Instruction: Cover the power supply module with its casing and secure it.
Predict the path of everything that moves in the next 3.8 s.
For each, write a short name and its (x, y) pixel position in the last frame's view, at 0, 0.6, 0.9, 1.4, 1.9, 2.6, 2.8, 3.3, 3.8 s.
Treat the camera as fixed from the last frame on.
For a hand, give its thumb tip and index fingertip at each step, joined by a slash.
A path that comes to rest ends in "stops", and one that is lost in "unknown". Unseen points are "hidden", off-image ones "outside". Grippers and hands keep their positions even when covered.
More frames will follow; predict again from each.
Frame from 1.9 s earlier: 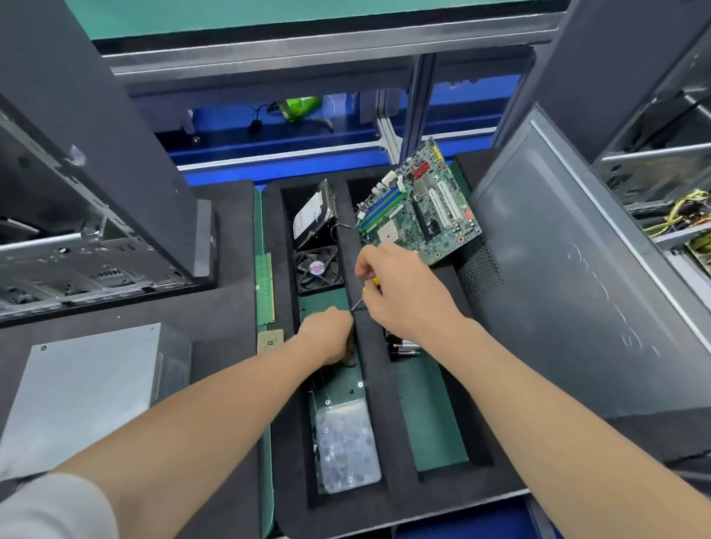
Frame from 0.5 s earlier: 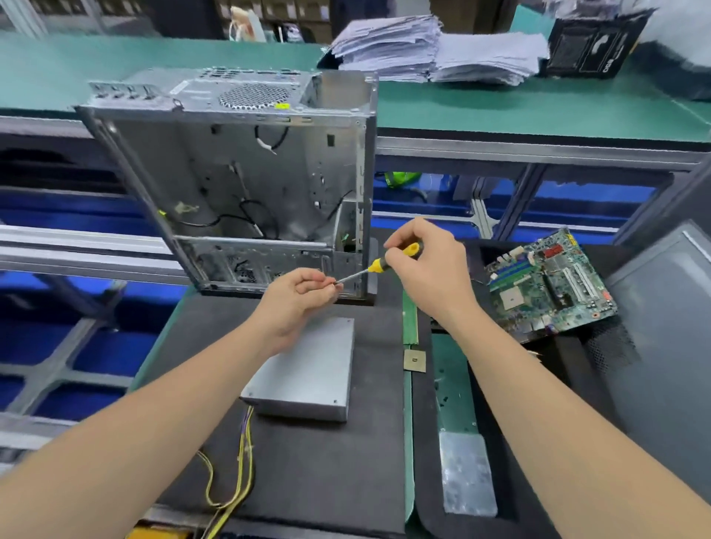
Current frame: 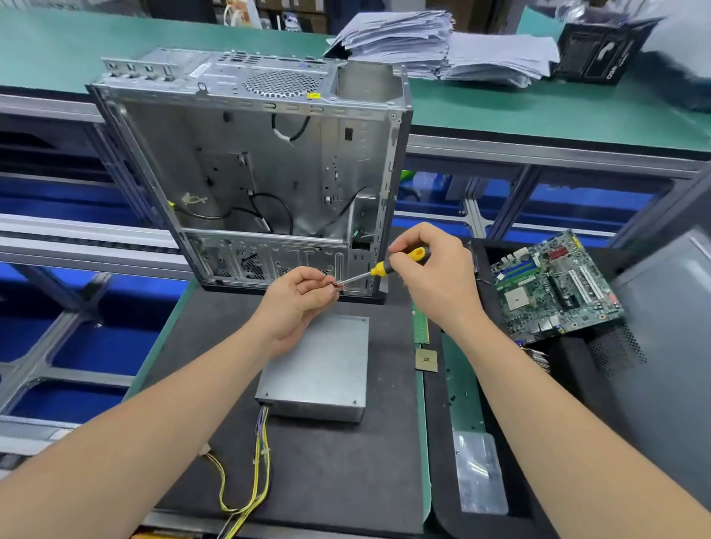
yellow and black screwdriver: (382, 268) (387, 269) (386, 268) (388, 276) (408, 284) (465, 308) (457, 292) (403, 266) (386, 266)
small dark screw: (338, 284) (338, 282) (345, 288) (369, 310) (389, 317) (376, 308) (372, 305) (363, 297) (354, 299)
left hand: (332, 294)/(323, 280) (335, 294)/(324, 278) (346, 299)/(333, 282) (328, 317)/(360, 299) (362, 320)/(372, 313) (389, 348)/(390, 341) (405, 328)/(401, 323) (362, 306)/(345, 290) (352, 307)/(332, 293)
right hand: (396, 257)/(393, 253) (405, 257)/(401, 253) (396, 262)/(395, 254) (385, 265)/(387, 255) (405, 271)/(408, 262) (463, 295)/(467, 291) (463, 275)/(467, 270) (409, 246)/(414, 239) (392, 251)/(391, 242)

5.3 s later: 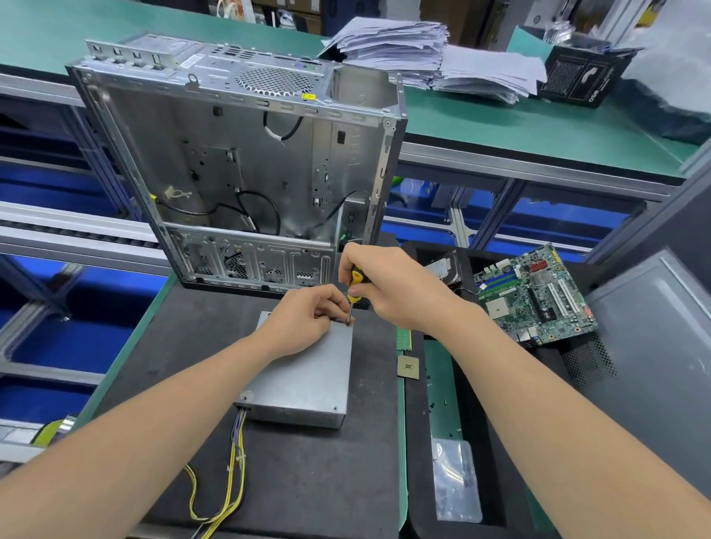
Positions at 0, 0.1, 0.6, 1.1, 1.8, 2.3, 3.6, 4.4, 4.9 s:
left hand: (316, 321)/(346, 313) (316, 323)/(346, 313) (334, 324)/(347, 312) (349, 326)/(347, 318) stops
right hand: (352, 288)/(347, 281) (352, 288)/(347, 283) (372, 288)/(349, 289) (320, 274)/(370, 274) (351, 279)/(350, 279) (333, 283)/(354, 279) (327, 264)/(377, 268) (322, 253)/(382, 263) (324, 257)/(385, 267)

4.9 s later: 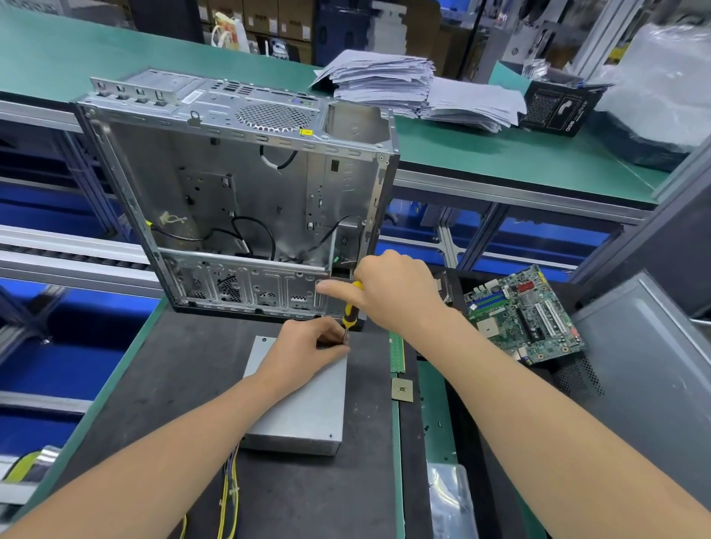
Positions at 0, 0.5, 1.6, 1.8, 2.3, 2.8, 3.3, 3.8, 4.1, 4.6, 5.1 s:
yellow and black screwdriver: (351, 311) (352, 312) (463, 335) (472, 354) (429, 360) (426, 370) (430, 370) (427, 371) (438, 359) (450, 314) (371, 298)
small dark screw: hidden hidden hidden hidden hidden hidden hidden hidden hidden (420, 319) (343, 307)
left hand: (342, 350)/(342, 343) (340, 349)/(343, 342) (442, 303)/(441, 286) (416, 320)/(417, 314) (373, 338)/(381, 340) (371, 337)/(380, 340) (372, 337)/(381, 338) (373, 337)/(381, 338) (376, 338)/(384, 341) (415, 326)/(419, 317) (337, 305)/(334, 306)
right hand: (319, 283)/(379, 293) (335, 282)/(377, 292) (476, 355)/(470, 341) (469, 373)/(467, 366) (427, 371)/(430, 377) (423, 385)/(423, 383) (429, 390)/(424, 384) (427, 385)/(424, 389) (428, 363)/(431, 375) (429, 308)/(417, 322) (354, 286)/(341, 309)

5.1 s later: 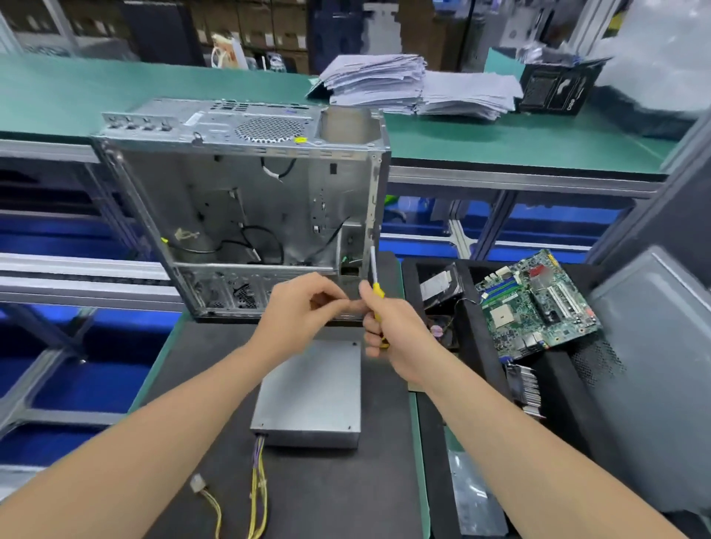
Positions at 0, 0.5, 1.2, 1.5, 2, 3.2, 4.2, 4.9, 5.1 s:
yellow and black screwdriver: (378, 292) (322, 329) (315, 335) (311, 336) (279, 375) (231, 400) (241, 397) (232, 401) (232, 399)
small dark screw: (351, 303) (280, 317) (272, 331) (275, 350) (272, 412) (254, 428) stops
left hand: (345, 302)/(343, 303) (276, 321)/(259, 323) (261, 337)/(244, 337) (267, 357)/(253, 351) (238, 418)/(255, 392) (253, 432)/(251, 407) (265, 430)/(256, 412) stops
right hand: (361, 283)/(350, 306) (320, 327)/(323, 341) (308, 332)/(310, 338) (311, 339)/(305, 332) (275, 364)/(278, 361) (220, 402)/(233, 389) (237, 385)/(243, 382) (191, 376)/(266, 366) (235, 391)/(229, 391)

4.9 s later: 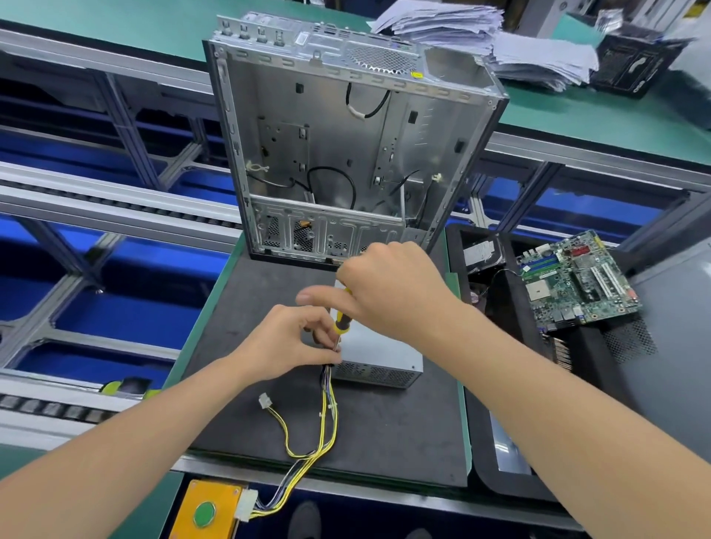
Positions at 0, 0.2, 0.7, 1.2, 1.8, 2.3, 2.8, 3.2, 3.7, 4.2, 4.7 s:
yellow and black screwdriver: (342, 321) (337, 320) (336, 316) (342, 318) (343, 316) (375, 283) (534, 314) (509, 352) (485, 364) stops
left hand: (342, 358)/(334, 343) (342, 356)/(337, 341) (341, 356)/(336, 341) (342, 356)/(335, 340) (343, 354)/(336, 342) (349, 321)/(343, 307) (499, 284)/(491, 274) (441, 284)/(447, 283) stops
right hand: (304, 293)/(374, 293) (342, 313)/(333, 313) (343, 307)/(340, 306) (338, 305)/(344, 302) (341, 304)/(336, 301) (368, 268)/(389, 267) (522, 321)/(522, 329) (501, 359)/(493, 362) (487, 375)/(476, 369) stops

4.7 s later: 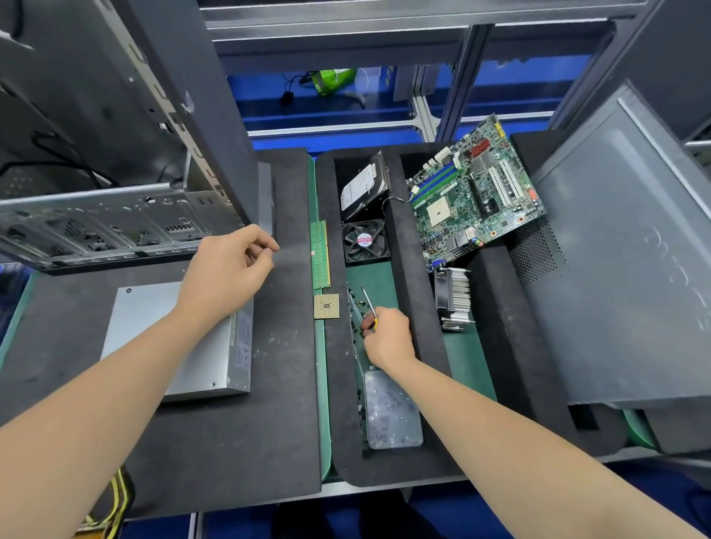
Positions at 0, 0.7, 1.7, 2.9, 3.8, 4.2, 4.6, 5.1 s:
yellow and black screwdriver: (375, 321) (379, 308) (192, 299) (183, 290) (218, 301) (215, 305) (215, 301) (192, 316)
small dark screw: hidden hidden (133, 239) (161, 294) (170, 307) (168, 313) (164, 307) (189, 335)
left hand: (262, 254)/(272, 251) (272, 259)/(280, 255) (124, 247)/(135, 243) (155, 305)/(170, 303) (167, 318)/(177, 314) (162, 315)/(171, 313) (160, 312)/(168, 307) (179, 339)/(182, 336)
right hand: (380, 333)/(368, 331) (373, 299)/(373, 307) (184, 293)/(155, 295) (205, 276)/(200, 275) (240, 292)/(240, 290) (233, 294)/(234, 290) (233, 293)/(233, 288) (200, 293)/(207, 288)

